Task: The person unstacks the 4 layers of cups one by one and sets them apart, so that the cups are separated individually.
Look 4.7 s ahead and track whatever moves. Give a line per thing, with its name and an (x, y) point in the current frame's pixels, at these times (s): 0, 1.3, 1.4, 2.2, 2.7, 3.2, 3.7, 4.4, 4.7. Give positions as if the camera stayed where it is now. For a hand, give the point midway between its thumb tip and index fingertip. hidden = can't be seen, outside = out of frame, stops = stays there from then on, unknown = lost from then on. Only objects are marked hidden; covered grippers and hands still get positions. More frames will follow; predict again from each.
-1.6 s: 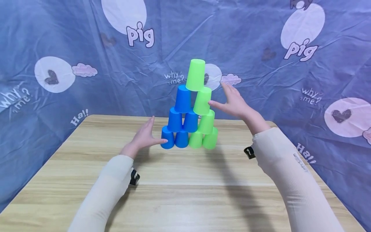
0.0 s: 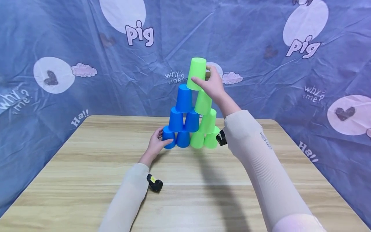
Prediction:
green plastic cup: (197, 73) (198, 70) (200, 69) (244, 68) (256, 78) (263, 93) (263, 108) (263, 125) (263, 131)
right hand: (202, 70) (203, 67) (204, 66) (250, 65) (264, 76) (270, 92) (271, 107) (272, 124) (272, 131)

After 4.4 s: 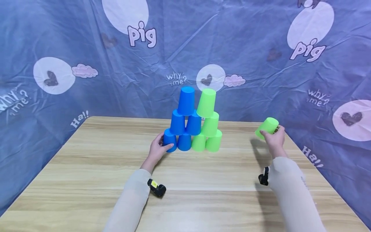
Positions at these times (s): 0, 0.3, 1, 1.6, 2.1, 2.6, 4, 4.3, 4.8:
green plastic cup: (267, 128) (267, 136) (265, 140) (266, 138) stops
right hand: (276, 128) (275, 135) (273, 140) (275, 140) (278, 139) (280, 128) (226, 103) (219, 101) (212, 101)

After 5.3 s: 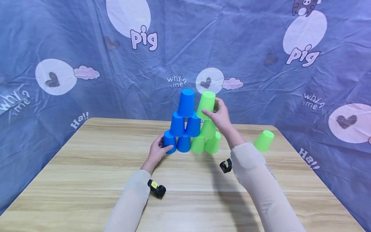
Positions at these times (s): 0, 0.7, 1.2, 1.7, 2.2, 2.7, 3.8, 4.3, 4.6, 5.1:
green plastic cup: (206, 105) (217, 103) (236, 110) (249, 125) (263, 140) (281, 149) (291, 145) (288, 147) stops
right hand: (212, 103) (223, 101) (242, 109) (256, 125) (271, 139) (288, 148) (302, 146) (299, 148) (298, 149) (296, 151)

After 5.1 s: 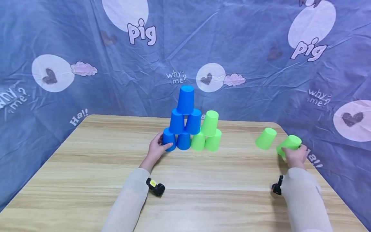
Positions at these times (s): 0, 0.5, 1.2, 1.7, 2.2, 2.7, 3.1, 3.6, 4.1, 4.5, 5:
right hand: (299, 149) (299, 149) (304, 144) (311, 134) (299, 116) (268, 105) (248, 102) (225, 100) (209, 99) (201, 99) (196, 98)

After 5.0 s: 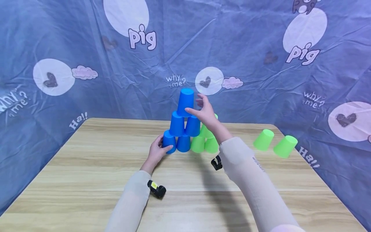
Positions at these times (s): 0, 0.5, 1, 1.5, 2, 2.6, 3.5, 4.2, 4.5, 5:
blue plastic cup: (185, 102) (186, 103) (186, 102) (188, 100) (200, 94) (231, 92) (244, 117) (241, 129) (240, 131) (241, 136)
right hand: (196, 100) (191, 100) (191, 100) (193, 98) (204, 93) (237, 91) (252, 116) (248, 129) (247, 132) (249, 135)

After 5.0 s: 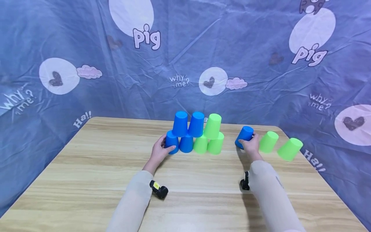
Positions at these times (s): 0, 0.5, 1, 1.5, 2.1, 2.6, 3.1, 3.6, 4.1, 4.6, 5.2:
green plastic cup: (213, 126) (213, 126) (213, 126) (213, 126) (213, 126) (213, 126) (213, 127) (212, 127) (212, 126) (216, 126) (232, 134)
right hand: (252, 137) (252, 137) (253, 131) (255, 126) (245, 119) (229, 123) (219, 125) unknown

